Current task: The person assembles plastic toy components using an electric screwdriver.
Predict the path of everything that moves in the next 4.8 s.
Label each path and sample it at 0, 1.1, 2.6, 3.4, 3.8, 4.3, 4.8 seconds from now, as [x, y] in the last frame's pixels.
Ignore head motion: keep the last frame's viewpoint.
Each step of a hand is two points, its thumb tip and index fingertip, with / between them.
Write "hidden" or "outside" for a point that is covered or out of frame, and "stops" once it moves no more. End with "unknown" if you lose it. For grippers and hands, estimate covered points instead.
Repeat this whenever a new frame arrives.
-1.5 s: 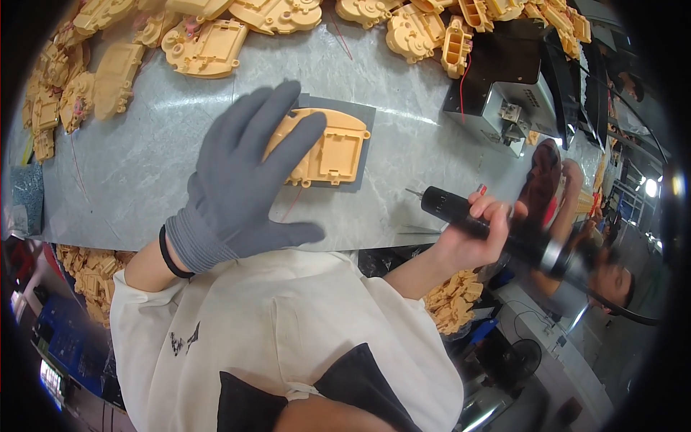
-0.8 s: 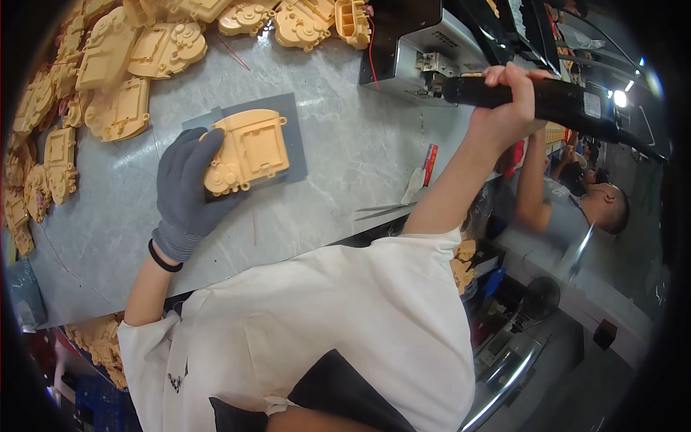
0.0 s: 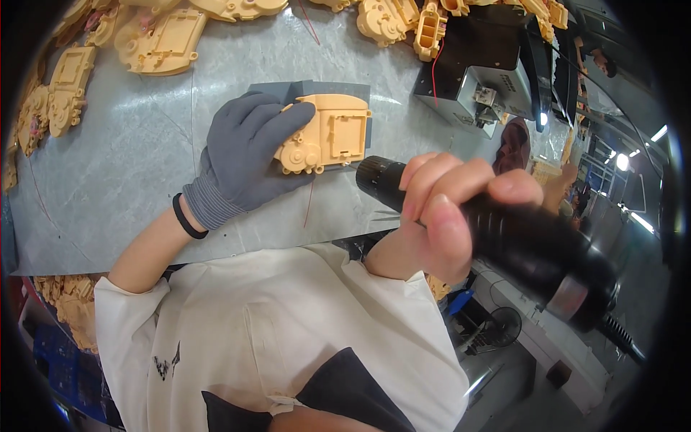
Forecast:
black electric screwdriver: [491, 229] [552, 159] [445, 262] [512, 231] [495, 138] [474, 100] [491, 94]
left hand: [299, 168]/[309, 109] [293, 165]/[305, 105] [291, 167]/[304, 97] [292, 167]/[300, 92] [300, 169]/[304, 94] [301, 172]/[306, 101] [303, 164]/[306, 87]
right hand: [427, 207]/[513, 183] [546, 140]/[572, 137] [335, 238]/[412, 195] [481, 220]/[543, 179] [413, 89]/[508, 39] [415, 76]/[479, 7] [441, 83]/[499, 10]

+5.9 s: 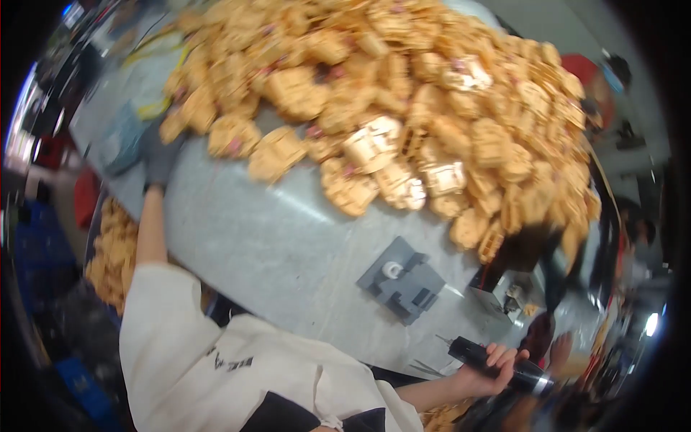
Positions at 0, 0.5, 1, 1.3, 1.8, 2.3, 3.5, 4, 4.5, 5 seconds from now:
black electric screwdriver: [499, 364] [520, 364] [552, 311] [558, 321] [525, 369] [516, 368] [525, 361] [490, 353] [488, 347] [541, 360]
yellow plastic toy housing: [174, 125] [339, 259] [445, 293] [433, 289] [415, 288] [420, 291] [417, 297] stops
gray plastic assembly jig: [402, 280] [402, 280] [402, 280] [402, 280] [402, 280] [402, 280] [402, 280] [417, 285] stops
left hand: [186, 132]/[172, 117] [322, 259]/[345, 241] [418, 311]/[447, 295] [417, 306]/[440, 282] [395, 301]/[440, 282] [400, 307]/[446, 289] [399, 314]/[417, 274] [404, 316]/[420, 273] stops
right hand: [510, 361]/[525, 347] [520, 344]/[538, 342] [540, 307]/[550, 299] [541, 315]/[557, 303] [509, 356]/[531, 349] [503, 358]/[524, 351] [519, 346]/[542, 340] [473, 346]/[507, 339] [466, 335]/[496, 334] [548, 345]/[566, 343]

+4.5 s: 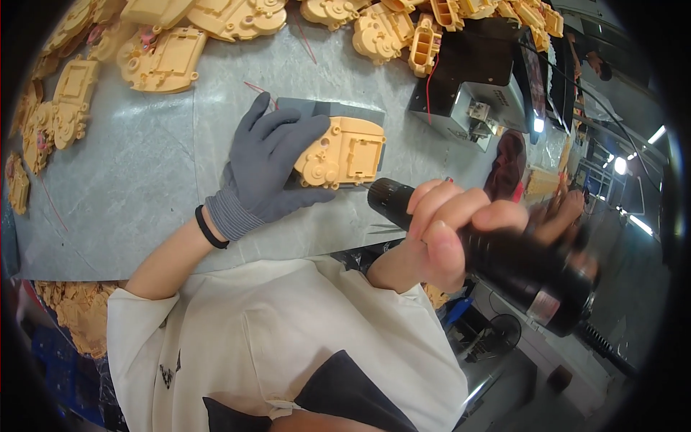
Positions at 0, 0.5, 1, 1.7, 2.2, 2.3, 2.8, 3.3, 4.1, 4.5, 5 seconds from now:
black electric screwdriver: [484, 248] [544, 217] [523, 185] [553, 156] [554, 181] [552, 160] [552, 166] [507, 259] [430, 278] [461, 257] [521, 186]
left hand: [330, 192]/[325, 121] [327, 194]/[318, 121] [324, 186]/[319, 120] [314, 185]/[315, 119] [314, 184]/[317, 121] [311, 182]/[313, 117] [318, 182]/[318, 117] stops
right hand: [437, 228]/[492, 218] [551, 198]/[571, 194] [524, 166]/[548, 158] [547, 129]/[564, 130] [552, 155]/[571, 159] [546, 133]/[565, 138] [546, 133]/[563, 140] [512, 243]/[551, 218] [370, 246]/[451, 228] [440, 251]/[506, 226] [520, 165]/[544, 155]

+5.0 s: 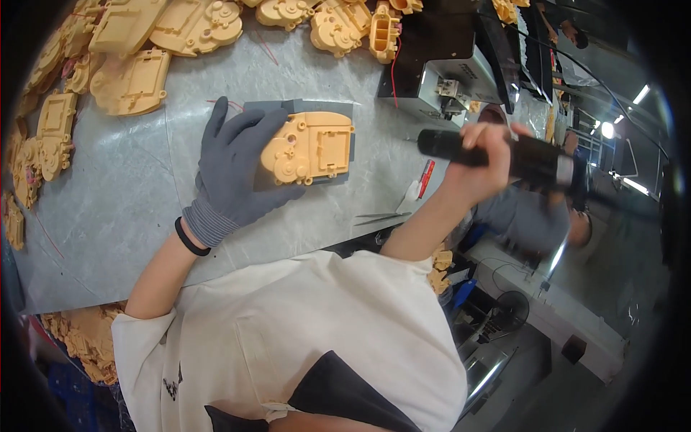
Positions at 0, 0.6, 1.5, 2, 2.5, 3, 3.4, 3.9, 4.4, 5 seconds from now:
black electric screwdriver: [502, 157] [440, 197] [439, 207] [450, 214] [451, 147] [441, 117] [436, 125] [439, 414] [424, 407] [476, 229]
yellow plastic toy housing: [308, 147] [305, 146] [304, 146] [304, 148] [305, 147] [304, 146] [305, 148] [214, 133] hidden hidden
left hand: [295, 184]/[282, 119] [291, 186]/[294, 169] [287, 187]/[287, 169] [297, 184]/[280, 130] [298, 180]/[281, 118] [296, 182]/[281, 118] [297, 182]/[284, 118] [144, 179]/[142, 127] [55, 324]/[45, 335] [55, 230]/[29, 227]
right hand: [498, 135]/[522, 122] [436, 202]/[488, 125] [456, 221]/[513, 146] [463, 215]/[527, 152] [428, 110]/[483, 62] [362, 76]/[446, 42] [380, 86]/[447, 57] outside/[530, 402] outside/[506, 417] [481, 217]/[493, 192]

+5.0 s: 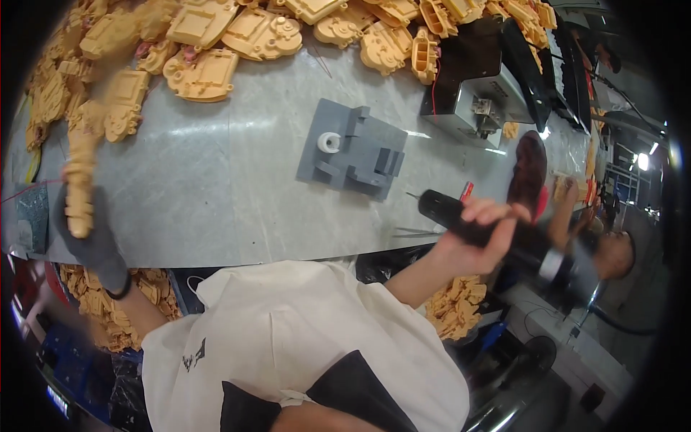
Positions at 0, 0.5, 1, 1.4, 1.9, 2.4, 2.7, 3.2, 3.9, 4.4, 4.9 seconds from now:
black electric screwdriver: [502, 240] [498, 273] [508, 287] [540, 252] [553, 152] [493, 207] [482, 186] [494, 207] [501, 230] [440, 203] [429, 215]
yellow plastic toy housing: [80, 184] [347, 160] [376, 158] [348, 151] [342, 147] [351, 150] stops
gray plastic assembly jig: [352, 149] [352, 149] [352, 149] [337, 149] [334, 146] [344, 144] [344, 145] [343, 147] [345, 145] [352, 140] [350, 141]
left hand: [107, 183]/[82, 171] [343, 165]/[375, 128] [368, 182]/[405, 128] [339, 180]/[357, 121] [325, 179]/[328, 121] [327, 187]/[339, 133] [327, 186]/[339, 132] [326, 185]/[335, 133] [330, 183]/[336, 125] [331, 187]/[341, 137] [329, 185]/[339, 134]
right hand: [506, 226]/[519, 204] [514, 350]/[570, 261] [507, 372]/[580, 307] [581, 289]/[594, 249] [543, 127]/[560, 127] [472, 195]/[519, 165] [444, 166]/[490, 145] [477, 199]/[510, 166] [482, 227]/[538, 191] [385, 195]/[444, 155] [344, 196]/[390, 171]

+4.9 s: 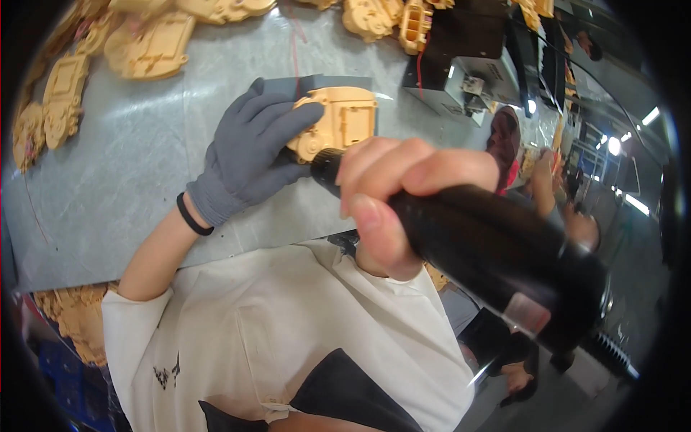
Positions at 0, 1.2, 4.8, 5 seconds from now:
black electric screwdriver: [459, 238] [513, 156] [326, 72] [326, 72]
gray plastic assembly jig: [321, 108] [318, 114] [275, 151] [275, 151]
left hand: [303, 165]/[317, 108] [303, 161]/[308, 92] unknown
right hand: [349, 205]/[413, 181] [472, 118]/[529, 52] outside [287, 338]/[285, 295]

